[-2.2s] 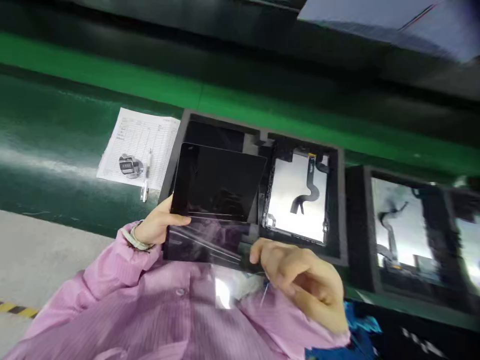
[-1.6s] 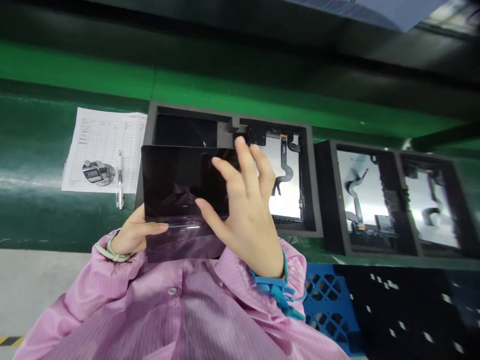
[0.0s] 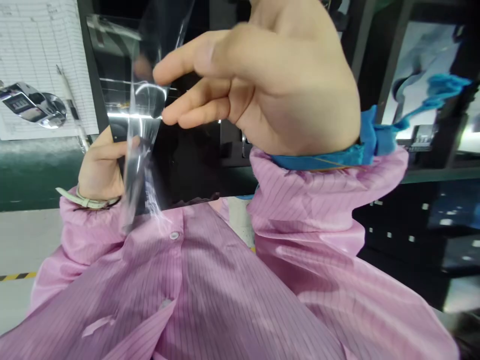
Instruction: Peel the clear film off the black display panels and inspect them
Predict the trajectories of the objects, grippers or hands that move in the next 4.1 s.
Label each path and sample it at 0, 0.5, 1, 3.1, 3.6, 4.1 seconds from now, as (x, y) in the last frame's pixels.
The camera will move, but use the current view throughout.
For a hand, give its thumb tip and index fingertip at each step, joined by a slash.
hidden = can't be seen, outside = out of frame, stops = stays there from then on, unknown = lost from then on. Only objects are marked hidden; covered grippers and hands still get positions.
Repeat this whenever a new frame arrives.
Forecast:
black display panel with clear film: (176, 125) (161, 135) (163, 125) hidden outside (151, 79)
black display panel with clear film: hidden hidden hidden (152, 75) (294, 33) outside
left hand: (145, 139)/(154, 107) (146, 139)/(156, 116) (97, 109)/(126, 107) unknown
right hand: (191, 61)/(161, 9) (169, 189)/(157, 144) (213, 147)/(215, 156) (182, 89)/(202, 52) (337, 68)/(369, 11) (426, 111)/outside

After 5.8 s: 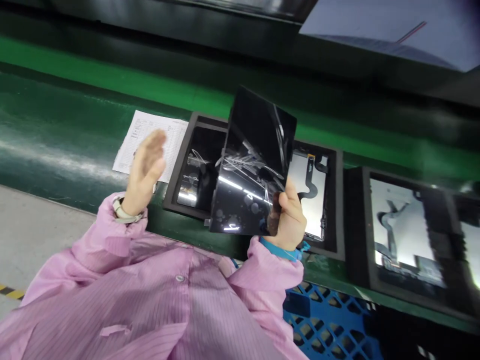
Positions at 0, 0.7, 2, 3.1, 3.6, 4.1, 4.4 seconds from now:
black display panel with clear film: (253, 165) (228, 152) (227, 161) (220, 143) (219, 135) (233, 141) (241, 148)
left hand: (165, 159)/(159, 134) (216, 155)/(216, 156) (209, 145)/(213, 155) (189, 141)/(196, 135) (218, 156)/(208, 135) (207, 167)/(209, 165) (203, 176)/(205, 167)
right hand: (278, 192)/(276, 174) (190, 213)/(206, 192) (249, 221)/(263, 185) (266, 212)/(268, 212) (237, 209)/(225, 203) (213, 240)/(210, 217) (309, 195)/(286, 182)

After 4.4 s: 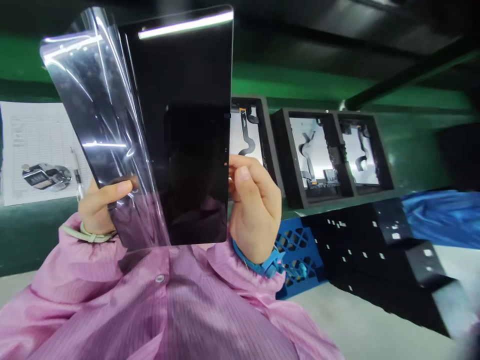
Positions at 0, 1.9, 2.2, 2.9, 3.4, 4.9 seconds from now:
black display panel with clear film: (157, 135) hidden (151, 160) (172, 169) (174, 169) (146, 163)

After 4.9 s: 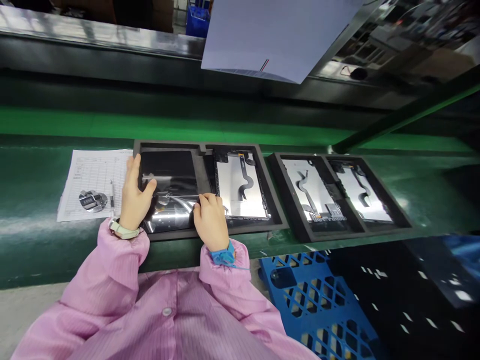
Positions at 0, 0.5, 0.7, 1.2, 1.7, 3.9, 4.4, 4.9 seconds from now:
black display panel with clear film: (241, 185) (241, 185) (231, 187) (284, 142) (152, 185) hidden hidden (190, 168)
left hand: (152, 181)/(139, 153) (156, 182)/(155, 163) (155, 181)/(155, 164) (162, 182)/(159, 163) (141, 173)/(158, 167) unknown
right hand: (198, 204)/(194, 199) (214, 197)/(218, 181) (215, 193)/(216, 179) (317, 169)/(319, 140) (215, 191)/(209, 173) (228, 178)/(226, 184) (161, 230)/(157, 231) unknown

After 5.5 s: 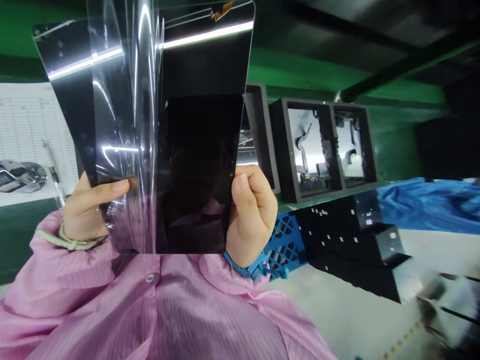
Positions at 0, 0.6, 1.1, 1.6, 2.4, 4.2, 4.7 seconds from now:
black display panel with clear film: (157, 135) (159, 126) (154, 160) (168, 168) (139, 166) (90, 139) (90, 139)
black display panel with clear film: hidden hidden hidden hidden (223, 147) (222, 233) (182, 189)
left hand: (132, 181)/(128, 151) (125, 182)/(121, 164) (121, 186)/(123, 169) (149, 199)/(142, 178) (111, 153)/(114, 160) (174, 95)/(189, 118) (153, 184)/(150, 154)
right hand: (239, 176)/(218, 189) (245, 188)/(224, 193) (268, 228)/(229, 150) (225, 196)/(222, 207) (204, 167)/(220, 146) (298, 153)/(283, 151) (267, 96)/(260, 88)

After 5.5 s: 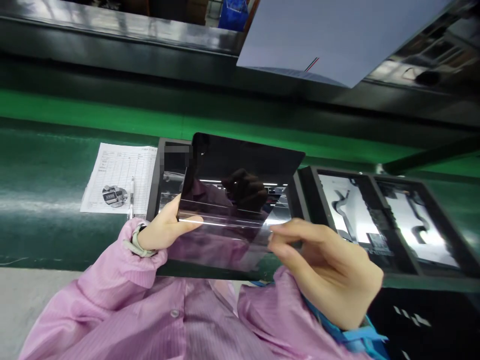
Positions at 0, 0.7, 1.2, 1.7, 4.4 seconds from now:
black display panel with clear film: (233, 203) (227, 204) (219, 192) (211, 183) (214, 187)
left hand: (204, 220)/(203, 201) (203, 224)/(204, 206) (189, 211)/(185, 192) (189, 205)/(184, 187) unknown
right hand: (266, 243)/(264, 230) (222, 200)/(247, 146) (258, 246)/(269, 206) (252, 240)/(246, 228) (259, 204)/(254, 202)

